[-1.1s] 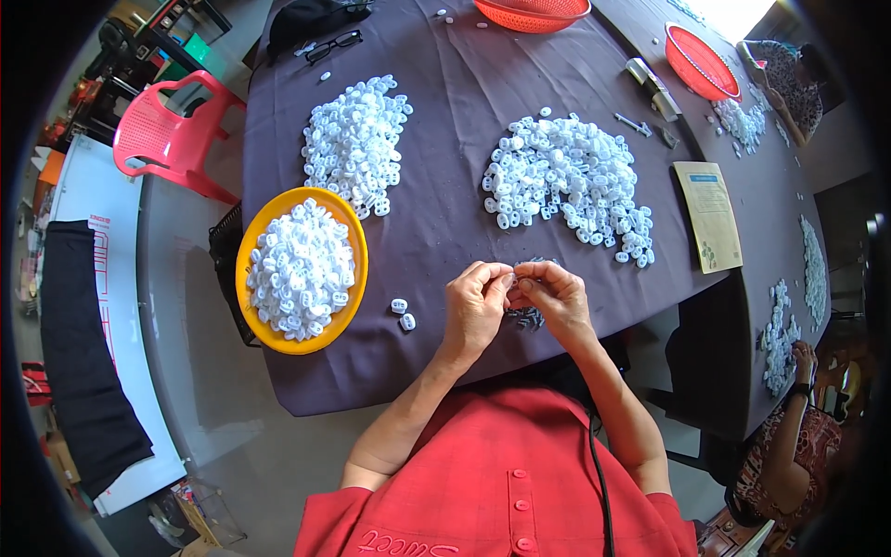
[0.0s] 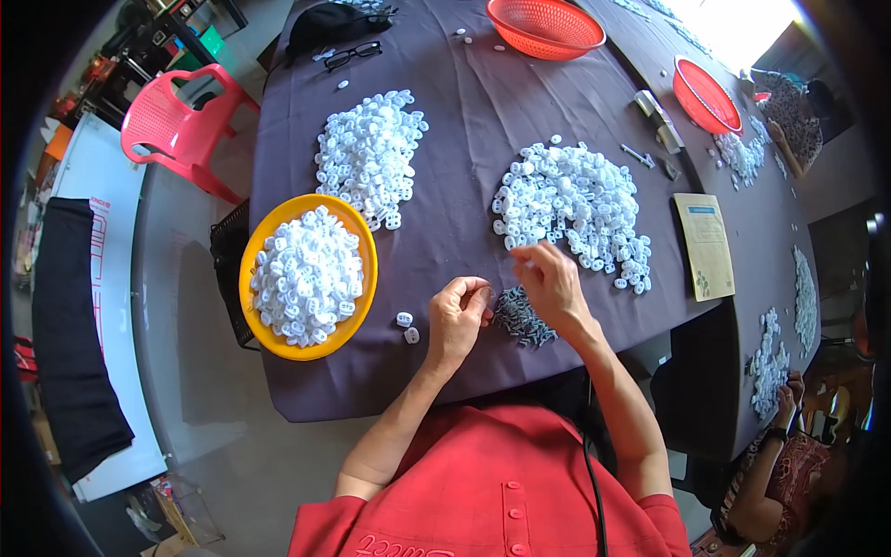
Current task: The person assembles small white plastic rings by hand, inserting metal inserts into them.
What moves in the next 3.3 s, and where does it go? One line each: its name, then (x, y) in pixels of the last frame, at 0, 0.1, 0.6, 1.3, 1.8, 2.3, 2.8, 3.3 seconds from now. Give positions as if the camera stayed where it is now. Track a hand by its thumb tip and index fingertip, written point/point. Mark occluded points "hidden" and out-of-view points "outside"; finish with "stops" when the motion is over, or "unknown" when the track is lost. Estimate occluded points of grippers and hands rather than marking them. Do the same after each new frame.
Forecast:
small white plastic ring: hidden hidden (502, 248) (518, 260) (518, 279) (514, 278) stops
right hand: (521, 267)/(518, 259) (518, 247)/(522, 236) (505, 256)/(507, 244) (518, 266)/(527, 263) (524, 281)/(519, 273) (520, 281)/(516, 274) stops

